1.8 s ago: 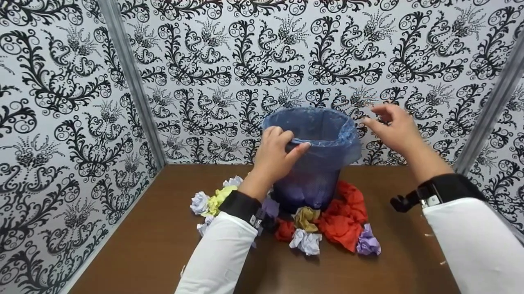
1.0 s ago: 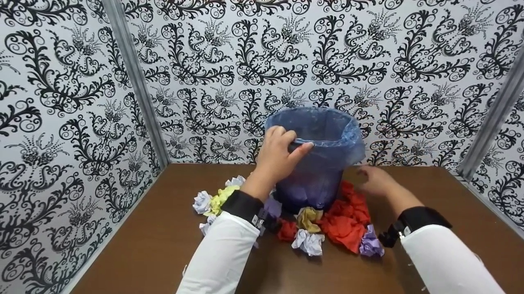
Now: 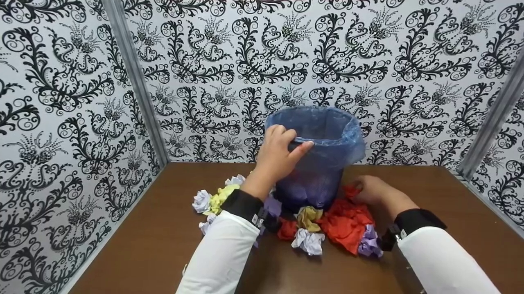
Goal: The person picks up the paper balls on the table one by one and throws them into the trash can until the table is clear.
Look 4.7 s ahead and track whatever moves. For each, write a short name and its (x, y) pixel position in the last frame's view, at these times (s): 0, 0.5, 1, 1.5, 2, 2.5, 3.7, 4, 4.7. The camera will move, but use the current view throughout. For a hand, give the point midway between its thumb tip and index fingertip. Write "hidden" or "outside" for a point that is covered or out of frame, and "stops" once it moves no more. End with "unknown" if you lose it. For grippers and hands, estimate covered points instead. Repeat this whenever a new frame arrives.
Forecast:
red crumpled paper ball: (352, 193) (352, 192) (357, 188) (367, 172) (381, 146) (388, 118) (323, 120) (316, 125) hidden
right hand: (355, 197) (358, 196) (361, 192) (371, 177) (384, 150) (388, 119) (326, 126) (321, 131) (331, 128)

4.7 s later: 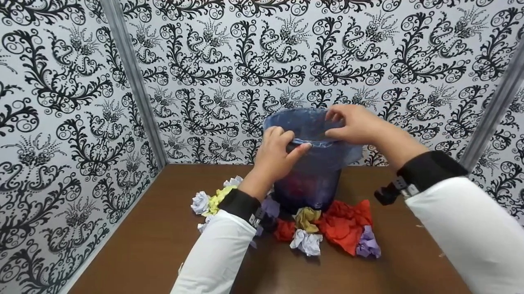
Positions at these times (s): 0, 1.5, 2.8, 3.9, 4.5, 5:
purple crumpled paper ball: (368, 243) (368, 243) (366, 244) (374, 244) (380, 241) (387, 231)
right hand: (329, 130) (370, 221) (364, 246) (371, 250) (377, 246) (383, 238)

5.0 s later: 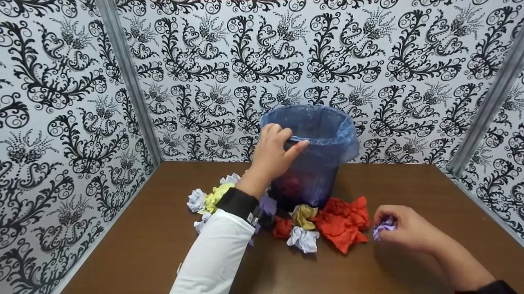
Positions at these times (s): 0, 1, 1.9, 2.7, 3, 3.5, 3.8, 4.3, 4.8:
purple crumpled paper ball: (384, 227) (393, 188) (358, 112) (320, 111) (315, 118) (311, 126) hidden hidden hidden
right hand: (380, 234) (386, 191) (355, 116) (319, 114) (316, 122) (312, 126) (313, 124) (333, 117) (371, 139)

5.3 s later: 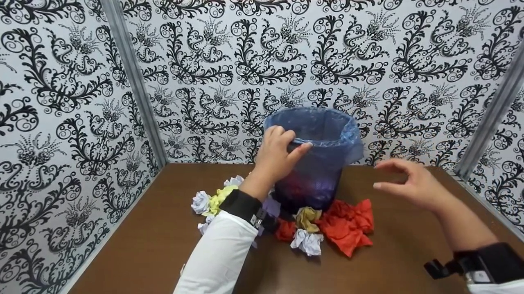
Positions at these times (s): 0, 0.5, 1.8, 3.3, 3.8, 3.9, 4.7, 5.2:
red crumpled paper ball: (362, 214) (362, 214) (363, 216) (382, 198) (388, 178) (390, 169) (369, 94) (338, 88)
right hand: (376, 180) (365, 201) (362, 222) (388, 200) (394, 181) (395, 172) (376, 94) (343, 88)

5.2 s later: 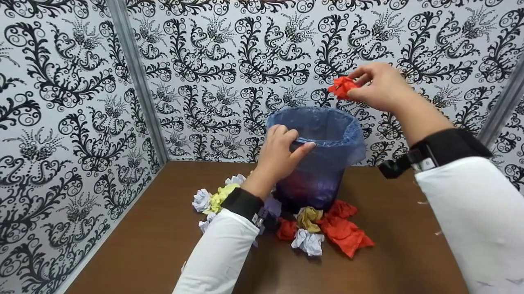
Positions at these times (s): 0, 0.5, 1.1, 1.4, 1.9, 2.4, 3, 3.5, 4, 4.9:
red crumpled paper ball: (343, 87) (321, 104) (313, 134) hidden hidden hidden hidden hidden hidden hidden
right hand: (348, 88) (327, 106) (324, 118) (321, 117) (348, 134) (357, 187) (343, 228) (346, 240) (353, 242) (361, 243)

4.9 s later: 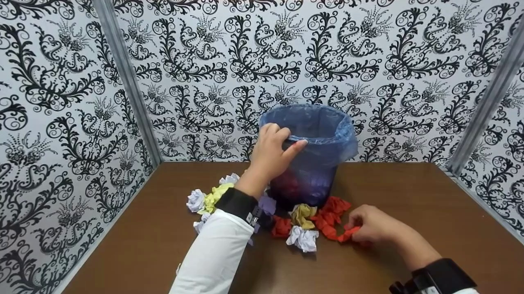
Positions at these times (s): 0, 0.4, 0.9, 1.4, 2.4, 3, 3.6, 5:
flattened red crumpled paper: (351, 233) (351, 223) (365, 190) (387, 138) (341, 89) (323, 112) hidden hidden
right hand: (355, 238) (354, 228) (363, 195) (384, 145) (341, 97) (326, 116) (323, 115) (346, 190)

